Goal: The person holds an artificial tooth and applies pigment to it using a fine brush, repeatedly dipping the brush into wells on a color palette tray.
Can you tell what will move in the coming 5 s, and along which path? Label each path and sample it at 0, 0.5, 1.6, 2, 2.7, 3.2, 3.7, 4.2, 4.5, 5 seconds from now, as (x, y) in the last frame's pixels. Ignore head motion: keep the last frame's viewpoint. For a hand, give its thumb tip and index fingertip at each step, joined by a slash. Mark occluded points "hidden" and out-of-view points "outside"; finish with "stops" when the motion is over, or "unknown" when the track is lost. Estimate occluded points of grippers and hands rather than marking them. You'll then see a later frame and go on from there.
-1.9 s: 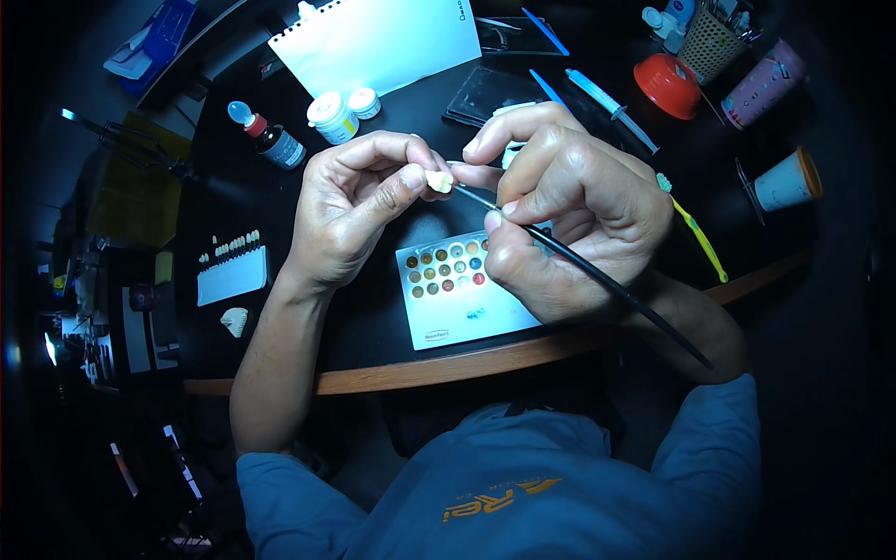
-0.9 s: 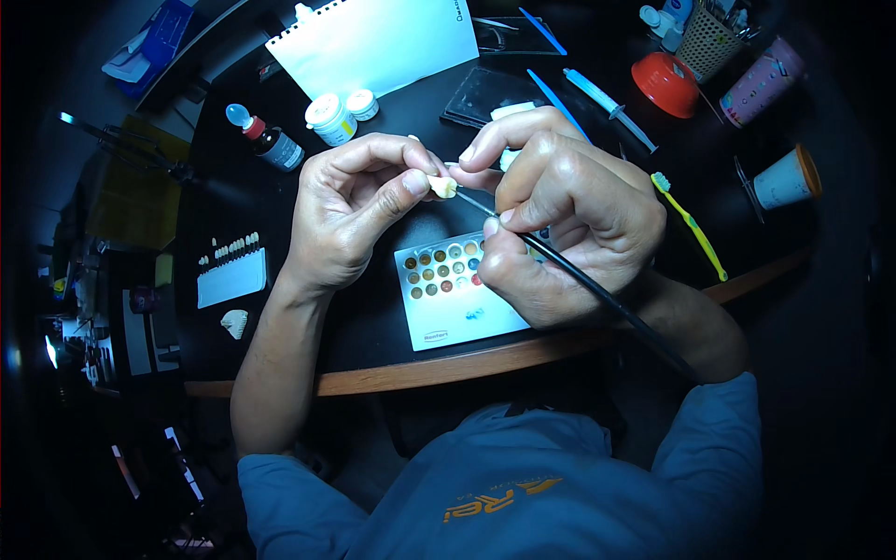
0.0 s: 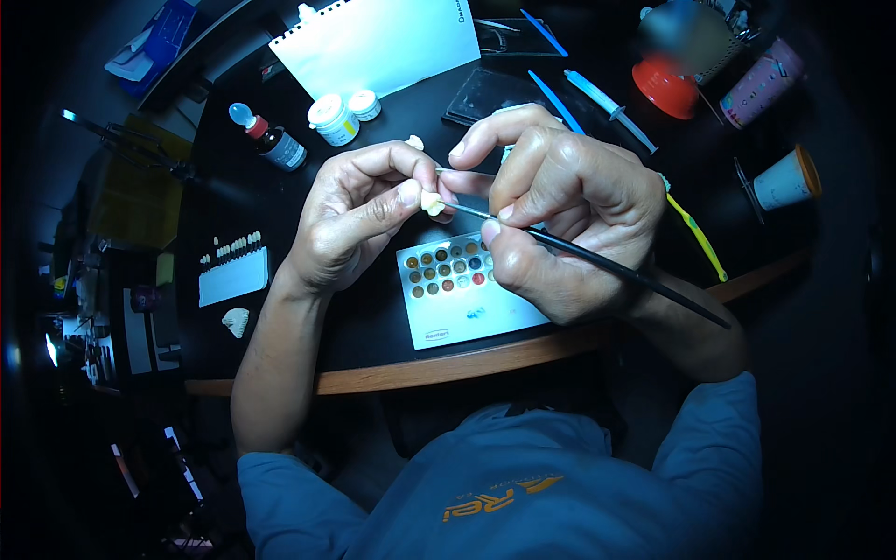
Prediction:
artificial tooth: (431, 203) (433, 204) (417, 188) (368, 107) (385, 113) (377, 125) (379, 122) (381, 120) (378, 118) (425, 168)
fine black-handled brush: (591, 258) (591, 262) (598, 250) (532, 218) (518, 242) (517, 246) (516, 248) (515, 246) (515, 244) (578, 243)
left hand: (405, 190)/(436, 185) (407, 192)/(437, 187) (391, 180)/(416, 172) (323, 122)/(359, 105) (336, 123)/(374, 113) (337, 124)/(368, 122) (337, 129)/(365, 121) (337, 126)/(364, 119) (335, 124)/(363, 118) (401, 169)/(417, 159)
right hand: (501, 222)/(522, 231) (500, 226)/(521, 233) (514, 223)/(531, 219) (465, 245)/(458, 233) (463, 258)/(451, 252) (460, 263)/(447, 257) (458, 264)/(448, 258) (454, 266)/(447, 253) (460, 258)/(449, 250) (523, 218)/(518, 199)

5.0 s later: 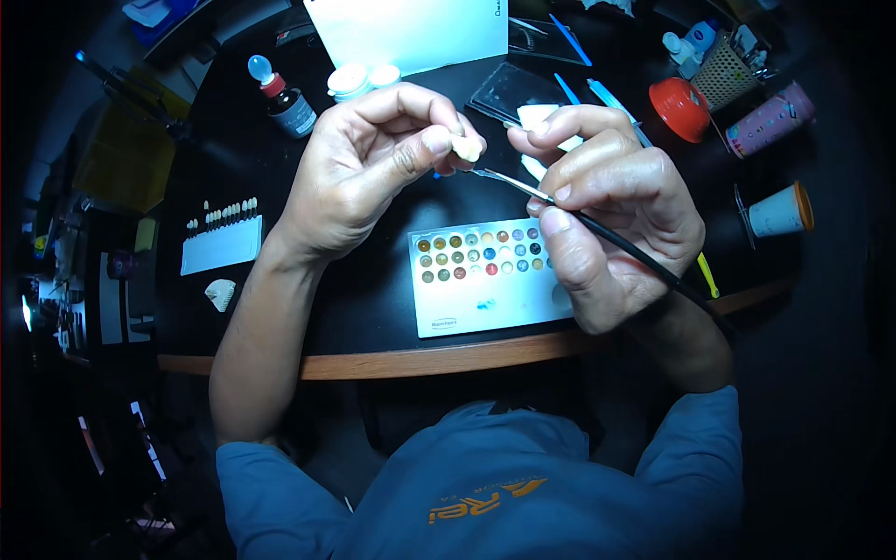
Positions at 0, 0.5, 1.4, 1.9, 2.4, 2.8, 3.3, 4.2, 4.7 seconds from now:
artificial tooth: (466, 147) (483, 176) (483, 177) (481, 174) (482, 178) stops
fine black-handled brush: (616, 239) (624, 277) stops
left hand: (444, 143)/(456, 137) (456, 163)/(469, 155) (456, 165)/(469, 157) (455, 162)/(469, 156) (460, 162)/(485, 166) stops
right hand: (562, 210)/(568, 190) (556, 230)/(569, 231) (541, 229)/(572, 235) (553, 226)/(570, 230) stops

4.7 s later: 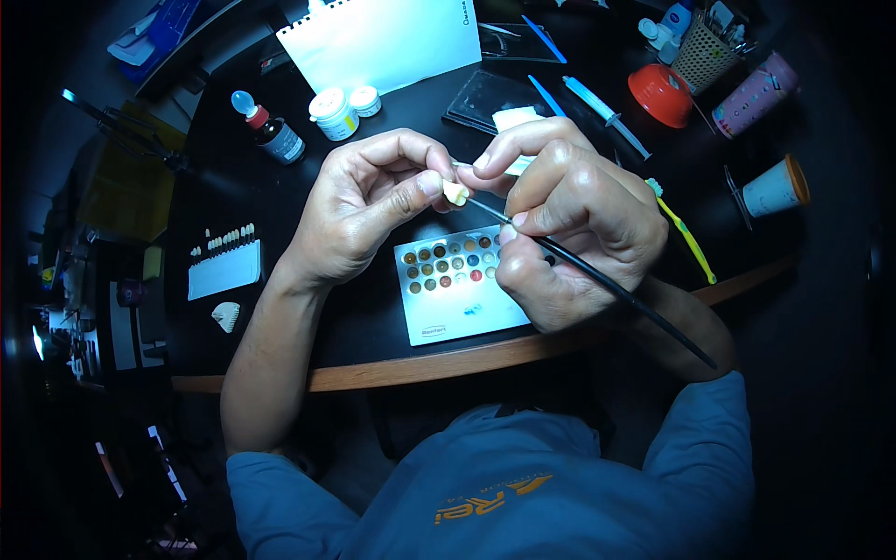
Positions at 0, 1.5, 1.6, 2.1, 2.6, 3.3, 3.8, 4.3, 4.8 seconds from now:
artificial tooth: (455, 193) (456, 226) (456, 226) (458, 230) (458, 233) (458, 233) (459, 233) (459, 234) (457, 200)
fine black-handled brush: (595, 274) (615, 228) (613, 237) (613, 246) (615, 249) (615, 252) (618, 250) (618, 252) (609, 269)
left hand: (432, 183)/(452, 176) (437, 209)/(463, 214) (433, 213)/(461, 214) (437, 218)/(462, 221) (443, 219)/(468, 220) (437, 217)/(461, 226) (440, 218)/(463, 218) (439, 217)/(463, 227) (437, 189)/(449, 189)
right hand: (520, 228)/(530, 234) (533, 226)/(555, 218) (531, 235)/(553, 229) (529, 250)/(545, 241) (532, 258)/(550, 249) (533, 257)/(554, 252) (532, 255)/(551, 248) (534, 257)/(558, 248) (544, 257)/(563, 246)

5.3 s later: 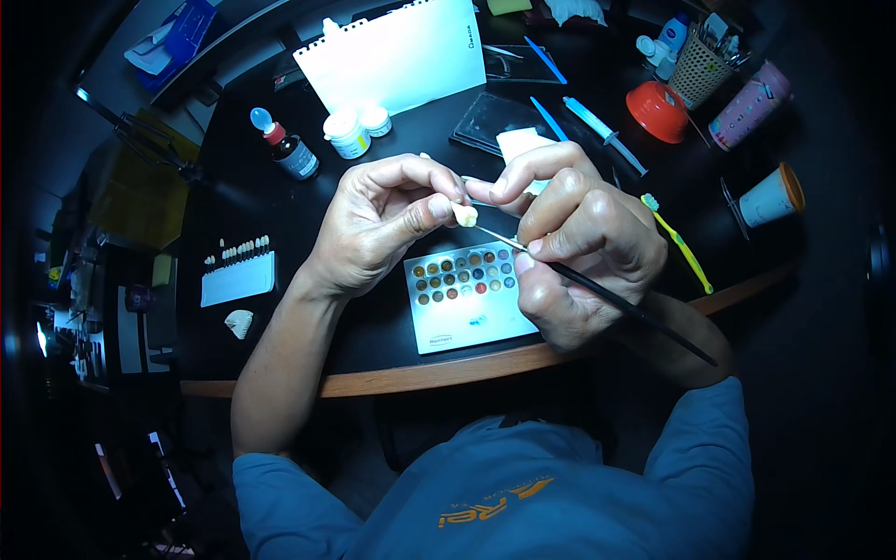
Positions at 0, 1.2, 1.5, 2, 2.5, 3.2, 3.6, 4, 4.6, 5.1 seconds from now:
artificial tooth: (465, 214) (466, 217) (466, 217) (467, 217) (466, 215) (469, 215) (469, 214) (467, 215) (474, 193) (479, 197)
right hand: (530, 252)/(543, 254) (530, 250)/(540, 254) (528, 250)/(541, 253) (527, 255)/(543, 256) (527, 247)/(543, 251) (522, 251)/(546, 253) (524, 255)/(547, 256) (524, 260)/(546, 259) (536, 251)/(560, 251) (534, 244)/(560, 245)

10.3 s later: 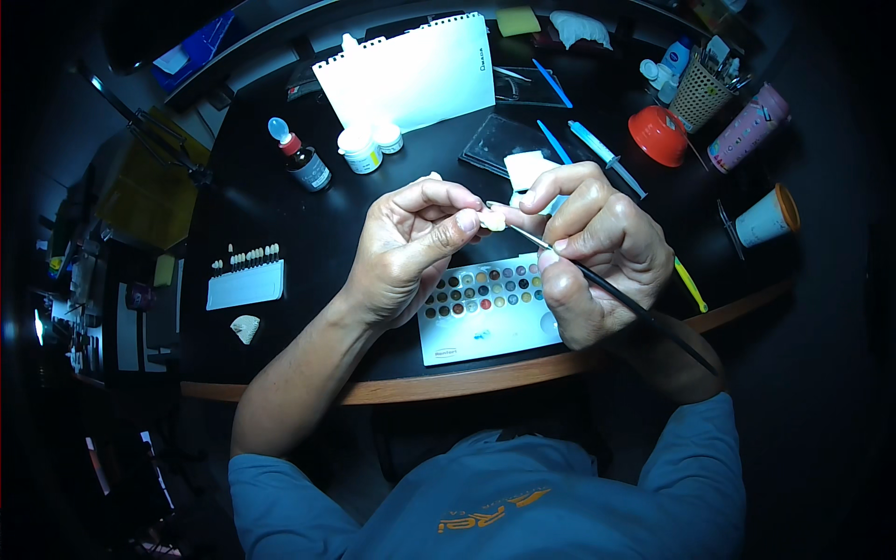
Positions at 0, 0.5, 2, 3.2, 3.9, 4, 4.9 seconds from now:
artificial tooth: (491, 220) (492, 220) (493, 221) (492, 210) (494, 225) (496, 230) (483, 258)
fine black-handled brush: (616, 293) (611, 295) (607, 298) (551, 314) (622, 270) (626, 277) (622, 296)
left hand: (464, 221)/(470, 206) (465, 223)/(471, 205) (466, 225)/(472, 207) (469, 217)/(469, 198) (469, 223)/(478, 209) (471, 227)/(481, 213) (466, 243)/(483, 241)
right hand: (545, 258)/(569, 257) (548, 255)/(561, 257) (547, 252)/(560, 253) (502, 289)/(504, 280) (562, 251)/(572, 247) (563, 259)/(576, 256) (544, 287)/(565, 282)

